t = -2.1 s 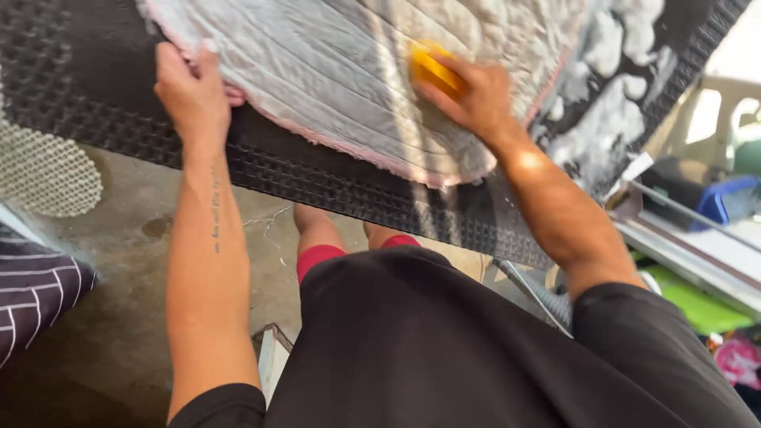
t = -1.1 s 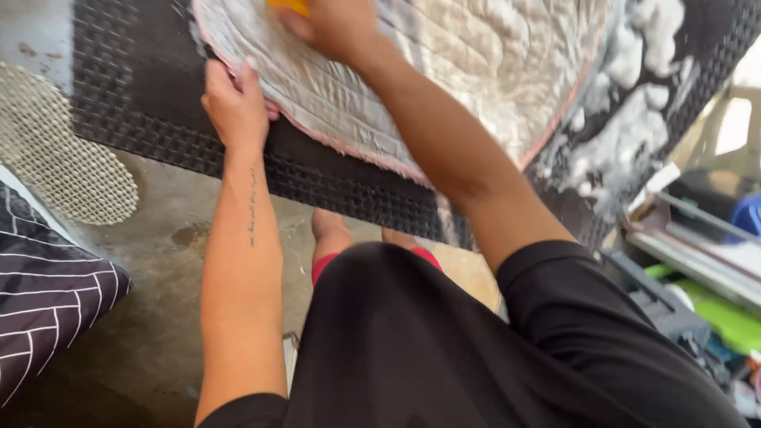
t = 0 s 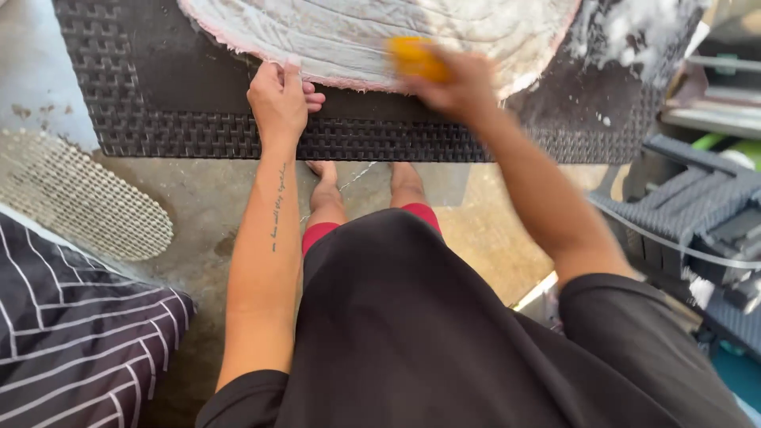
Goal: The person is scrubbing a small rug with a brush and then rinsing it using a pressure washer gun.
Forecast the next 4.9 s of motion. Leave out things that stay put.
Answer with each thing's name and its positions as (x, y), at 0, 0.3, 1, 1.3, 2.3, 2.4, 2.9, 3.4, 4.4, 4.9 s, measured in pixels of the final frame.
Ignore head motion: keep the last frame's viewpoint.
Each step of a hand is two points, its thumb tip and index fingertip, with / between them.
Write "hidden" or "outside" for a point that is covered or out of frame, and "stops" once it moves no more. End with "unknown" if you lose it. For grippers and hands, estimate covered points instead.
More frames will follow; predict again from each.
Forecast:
yellow scrub brush: (417, 59) (359, 49) (476, 29) (490, 26) outside outside (528, 24) (563, 48) stops
left hand: (292, 55)/(297, 75) (290, 53)/(297, 74) (384, 60)/(369, 65) (436, 53)/(430, 54) (428, 60)/(424, 59) (424, 61)/(420, 59) (407, 74)/(399, 66) (536, 137)/(553, 118) (644, 225)/(633, 224) (651, 229)/(655, 216)
right hand: (404, 80)/(415, 47) (356, 68)/(358, 36) (457, 48)/(492, 30) (470, 41)/(498, 22) outside outside (521, 31)/(543, 19) (547, 134)/(576, 111) (669, 263)/(641, 245) (662, 250)/(652, 251)

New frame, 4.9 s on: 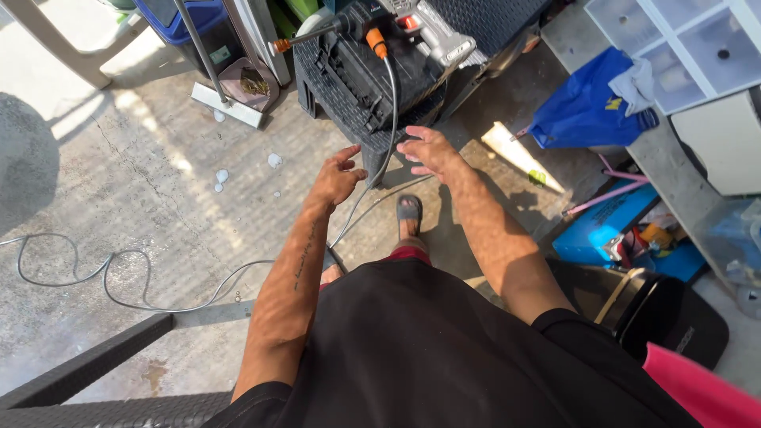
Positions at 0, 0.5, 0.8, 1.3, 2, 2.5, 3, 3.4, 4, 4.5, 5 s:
black cordless pressure washer gun: (383, 12) (383, 12) (290, 96) (325, 214) outside outside outside outside outside outside outside
left hand: (364, 174)/(351, 144) (323, 126)/(307, 122) (308, 149)/(292, 149) (327, 239)/(317, 229) outside outside outside outside outside outside outside
right hand: (400, 149)/(410, 128) (360, 81)/(358, 74) (346, 100)/(350, 103) (383, 226)/(360, 210) outside/(322, 421) outside outside outside outside outside outside

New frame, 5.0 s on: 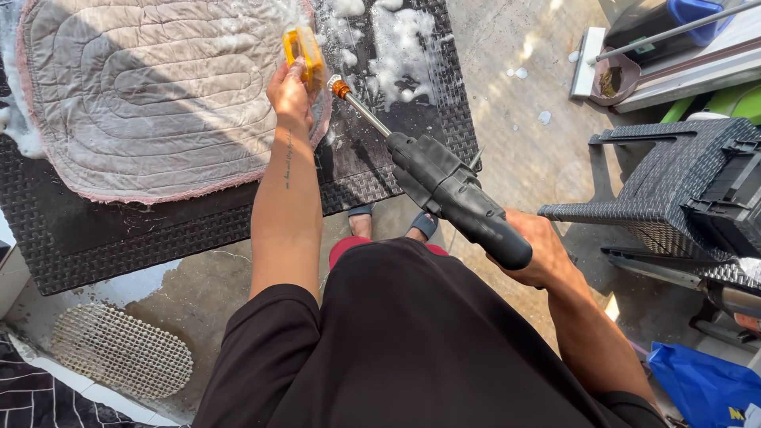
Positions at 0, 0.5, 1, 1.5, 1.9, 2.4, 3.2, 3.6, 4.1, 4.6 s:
yellow scrub brush: (303, 57) (304, 48) (321, 54) (340, 67) (347, 63) (340, 58) (336, 61) (330, 61) (368, 57) (675, 102)
black cordless pressure washer gun: (453, 196) (458, 198) (479, 220) (510, 203) (489, 201) (473, 225) (465, 226) (464, 220) (510, 201) (699, 265)
left hand: (298, 60)/(298, 54) (300, 68)/(297, 49) (314, 72)/(315, 58) (335, 80)/(335, 71) (332, 77)/(340, 68) (325, 71)/(333, 63) (319, 73)/(330, 68) (315, 73)/(326, 66) (354, 68)/(359, 63) (631, 98)/(627, 97)
right hand: (489, 247)/(489, 229) (496, 247)/(491, 235) (503, 278)/(500, 257) (505, 264)/(510, 251) (493, 263)/(498, 245) (482, 288)/(484, 275) (479, 284)/(480, 273) (478, 275)/(479, 265) (501, 264)/(511, 244) (657, 303)/(663, 294)

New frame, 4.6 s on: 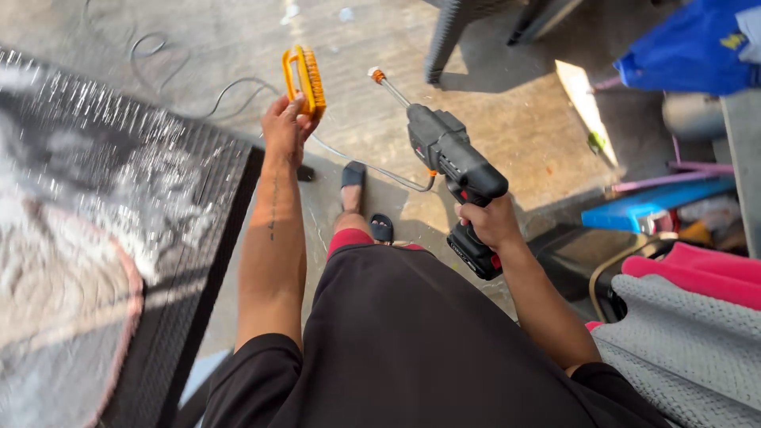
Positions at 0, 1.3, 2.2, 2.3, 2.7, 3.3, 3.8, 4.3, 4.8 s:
yellow scrub brush: (304, 82) outside outside outside outside outside hidden hidden hidden
black cordless pressure washer gun: (454, 155) outside outside outside outside (410, 34) (331, 90) (257, 125) (239, 145)
left hand: (297, 95)/(300, 92) outside outside outside outside (296, 132)/(282, 128) (284, 219)/(273, 217) (231, 223)/(216, 224) (175, 183)/(167, 181)
right hand: (459, 210)/(458, 197) outside outside outside (509, 23)/(499, 10) (462, 79)/(439, 71) (380, 128)/(369, 119) (308, 155)/(296, 144) (268, 189)/(263, 172)

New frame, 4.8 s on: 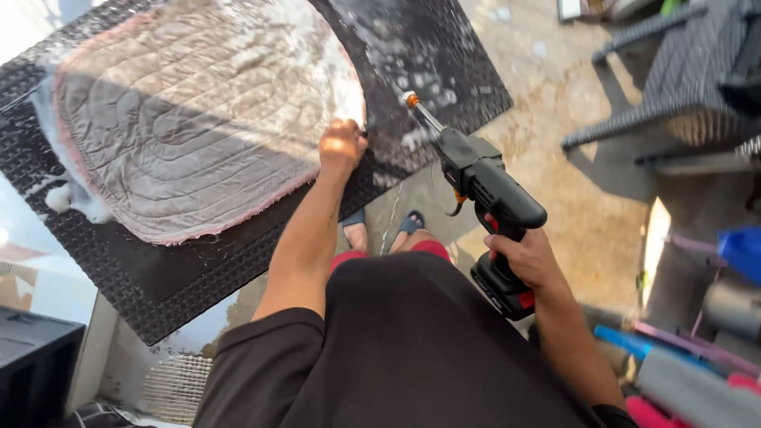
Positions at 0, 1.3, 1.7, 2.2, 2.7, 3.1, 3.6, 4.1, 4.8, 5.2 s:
black cordless pressure washer gun: (487, 182) (427, 222) (415, 202) (373, 123) (387, 136) (417, 190) (411, 178) (370, 114) (382, 143) (391, 199)
left hand: (363, 140)/(357, 132) (343, 160)/(334, 133) (334, 158)/(332, 130) (335, 161)/(331, 133) (346, 109)/(345, 100) (364, 154)/(368, 153) (364, 160)/(381, 164) (328, 97)/(346, 102) (342, 127)/(357, 138) (348, 179)/(364, 186)
right hand: (486, 239)/(487, 219) (428, 283)/(431, 261) (415, 265)/(418, 245) (378, 190)/(381, 175) (393, 198)/(396, 186) (420, 249)/(423, 236) (407, 246)/(412, 234) (361, 183)/(365, 172) (369, 208)/(375, 196) (381, 264)/(387, 250)

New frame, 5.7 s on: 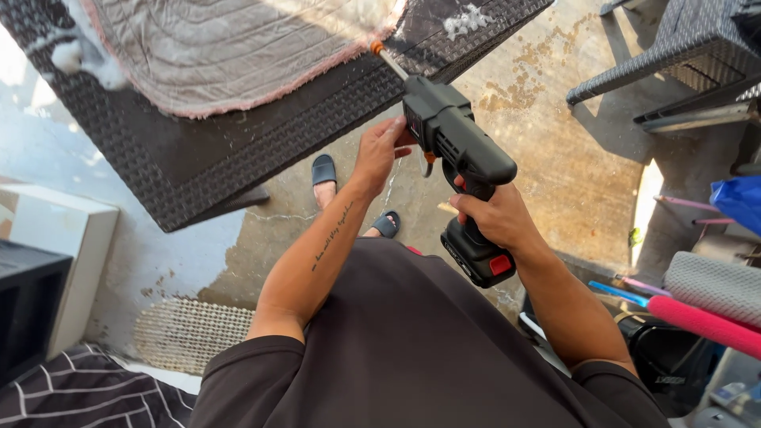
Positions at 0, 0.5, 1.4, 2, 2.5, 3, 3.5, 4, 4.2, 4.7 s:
black cordless pressure washer gun: (455, 133) (460, 93) (416, 10) (413, 9) (418, 137) (401, 169) (395, 126) (381, 79) (378, 58) (382, 30)
left hand: (399, 118)/(416, 123) (399, 79)/(417, 88) (362, 1)/(380, 18) (360, 0)/(378, 18) (371, 121)/(386, 130) (353, 151)/(371, 158) (348, 110)/(364, 120) (334, 63)/(353, 75) (331, 44)/(350, 57) (331, 14)/(351, 27)
right hand: (454, 200)/(459, 186) (454, 168)/(459, 153) (405, 80)/(411, 69) (401, 80)/(408, 67) (409, 201)/(414, 186) (396, 235)/(401, 219) (387, 195)/(393, 182) (372, 151)/(379, 138) (368, 133)/(375, 121) (370, 110)/(377, 95)

